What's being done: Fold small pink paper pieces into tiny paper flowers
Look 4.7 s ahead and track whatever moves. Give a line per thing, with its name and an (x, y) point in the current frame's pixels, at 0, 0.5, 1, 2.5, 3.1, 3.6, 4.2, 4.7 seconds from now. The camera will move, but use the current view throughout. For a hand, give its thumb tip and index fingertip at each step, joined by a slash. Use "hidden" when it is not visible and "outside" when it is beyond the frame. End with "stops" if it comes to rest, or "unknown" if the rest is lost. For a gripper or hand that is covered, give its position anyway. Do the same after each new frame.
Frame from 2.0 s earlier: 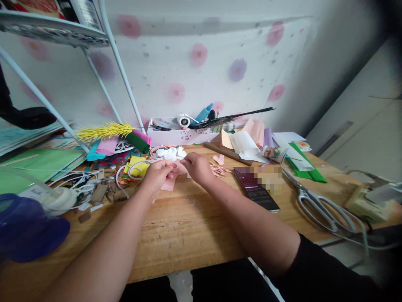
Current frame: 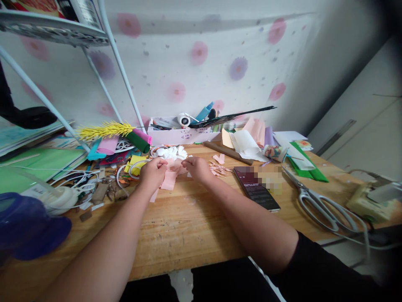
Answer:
small pink paper piece: (175, 166) (176, 165) (178, 167) (171, 165) (170, 165) (166, 168) (173, 170) (175, 176)
left hand: (165, 167)/(167, 165) (164, 168)/(167, 166) (170, 174)/(174, 170) (167, 159)/(165, 161) (162, 153)/(171, 164) (164, 155)/(165, 162) (178, 165)/(176, 162) (179, 166)/(180, 166)
right hand: (185, 164)/(184, 168) (186, 157)/(190, 167) (187, 159)/(190, 167) (180, 165)/(180, 167) (178, 167)/(175, 168) (174, 174)/(170, 175) (181, 162)/(180, 160) (177, 168)/(179, 167)

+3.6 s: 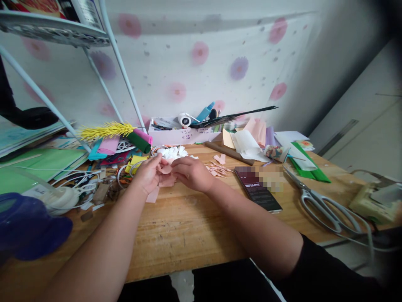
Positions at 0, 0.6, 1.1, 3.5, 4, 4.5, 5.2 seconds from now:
small pink paper piece: (166, 169) (174, 170) (176, 176) (182, 168) (182, 169) (181, 171) (179, 175)
left hand: (164, 155)/(166, 163) (179, 165)/(177, 162) (179, 166)/(180, 166) (178, 164)/(178, 166) (178, 165)/(177, 166) (181, 166)/(180, 170) (183, 169)/(184, 171)
right hand: (175, 175)/(171, 175) (181, 162)/(181, 160) (178, 168)/(179, 167) unknown

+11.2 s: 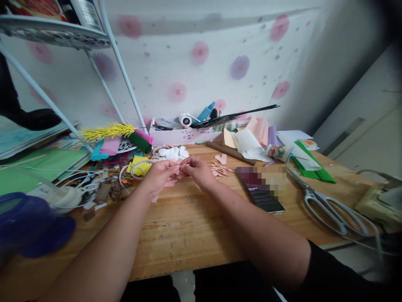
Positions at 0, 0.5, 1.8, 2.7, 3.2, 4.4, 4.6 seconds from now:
small pink paper piece: (177, 169) (180, 169) (182, 175) (180, 176) (178, 178) (177, 174) (176, 175)

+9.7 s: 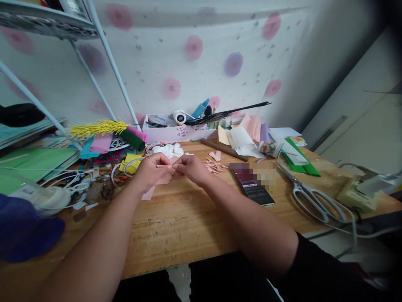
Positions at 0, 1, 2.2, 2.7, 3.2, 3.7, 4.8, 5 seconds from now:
right hand: (174, 167)/(175, 170) (175, 164)/(177, 167) (176, 167)/(176, 169) (173, 167)/(177, 169) (177, 165)/(177, 166) (176, 164)/(177, 166) (172, 161)/(181, 169) (176, 157)/(175, 161)

